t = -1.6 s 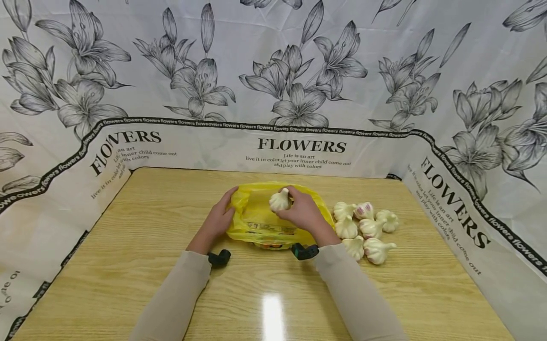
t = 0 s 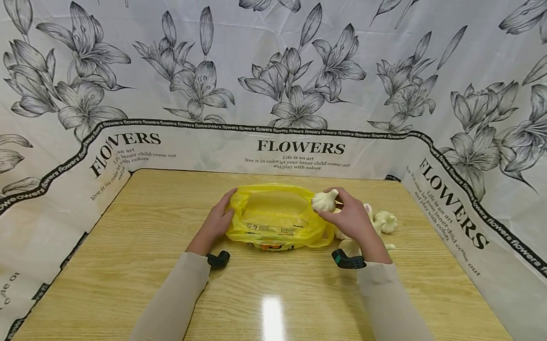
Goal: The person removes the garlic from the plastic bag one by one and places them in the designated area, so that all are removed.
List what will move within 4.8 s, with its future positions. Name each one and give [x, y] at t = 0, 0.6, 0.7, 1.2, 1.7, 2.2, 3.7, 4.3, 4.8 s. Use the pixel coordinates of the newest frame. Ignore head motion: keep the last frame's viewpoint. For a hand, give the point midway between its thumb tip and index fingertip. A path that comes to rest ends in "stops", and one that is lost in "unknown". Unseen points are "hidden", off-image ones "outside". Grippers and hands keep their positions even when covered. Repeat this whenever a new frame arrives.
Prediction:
white garlic bulb: [324, 202] [339, 203] [341, 203] [354, 203] [370, 205] [390, 212] [396, 236] stops
right hand: [329, 201] [344, 202] [346, 202] [359, 201] [375, 203] [393, 210] [399, 236] stops

